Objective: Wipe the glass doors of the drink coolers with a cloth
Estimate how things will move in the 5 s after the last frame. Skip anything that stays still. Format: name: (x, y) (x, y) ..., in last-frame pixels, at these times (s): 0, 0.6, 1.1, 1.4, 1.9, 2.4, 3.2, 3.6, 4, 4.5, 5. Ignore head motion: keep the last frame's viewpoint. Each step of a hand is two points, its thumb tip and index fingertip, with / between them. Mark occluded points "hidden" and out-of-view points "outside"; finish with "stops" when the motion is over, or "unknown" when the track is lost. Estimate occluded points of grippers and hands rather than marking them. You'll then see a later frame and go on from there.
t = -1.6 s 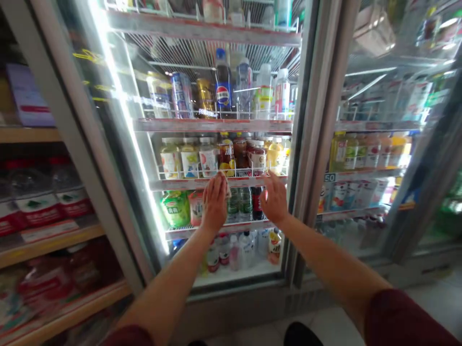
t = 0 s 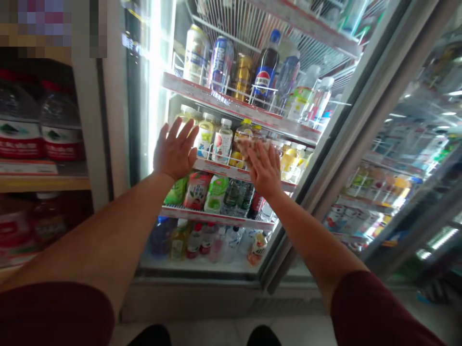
small pinkish-brown cloth: (249, 151) (254, 174) (262, 162) (250, 175) (251, 177) (246, 183) (247, 179) (263, 179) (279, 173) (285, 185) (291, 185)
right hand: (254, 165)/(246, 149) (262, 180)/(253, 167) (268, 175)/(261, 161) (259, 183)/(253, 168) (258, 184)/(252, 168) (255, 190)/(247, 175) (257, 188)/(251, 171) (269, 188)/(265, 172) (280, 186)/(280, 169) (285, 196)/(290, 180) (289, 195)/(300, 181)

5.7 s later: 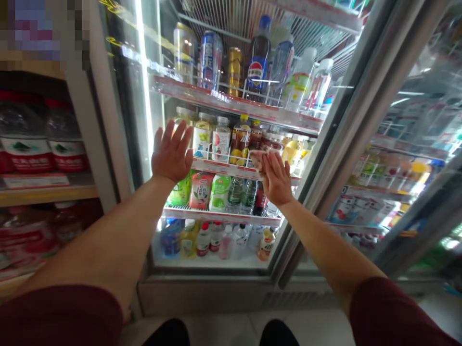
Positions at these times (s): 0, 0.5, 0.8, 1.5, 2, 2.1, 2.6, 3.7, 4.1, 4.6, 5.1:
small pinkish-brown cloth: (259, 160) (247, 139) (227, 163) (219, 140) (216, 136) (208, 146) (204, 153) (220, 152) (213, 164) (220, 149) (219, 152)
right hand: (265, 176)/(262, 158) (253, 160)/(250, 138) (238, 172)/(227, 153) (229, 156)/(217, 135) (228, 149)/(218, 130) (224, 154)/(210, 137) (222, 160)/(208, 144) (231, 169)/(221, 152) (227, 179)/(214, 164) (230, 169)/(220, 151) (231, 165)/(221, 149)

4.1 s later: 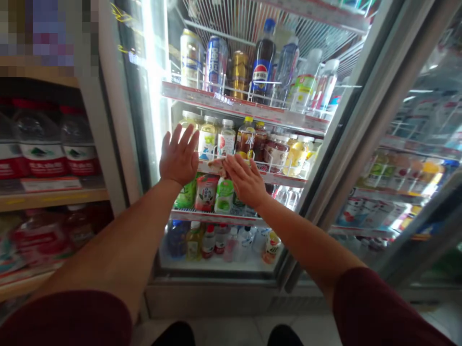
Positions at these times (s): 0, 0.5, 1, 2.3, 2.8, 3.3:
small pinkish-brown cloth: (219, 166) (226, 151) (226, 154) (246, 147) (235, 157) (216, 146)
right hand: (233, 181)/(221, 167) (236, 171)/(227, 153) (238, 167)/(227, 151) (255, 161)/(248, 139) (249, 166)/(238, 147) (228, 155)/(217, 136)

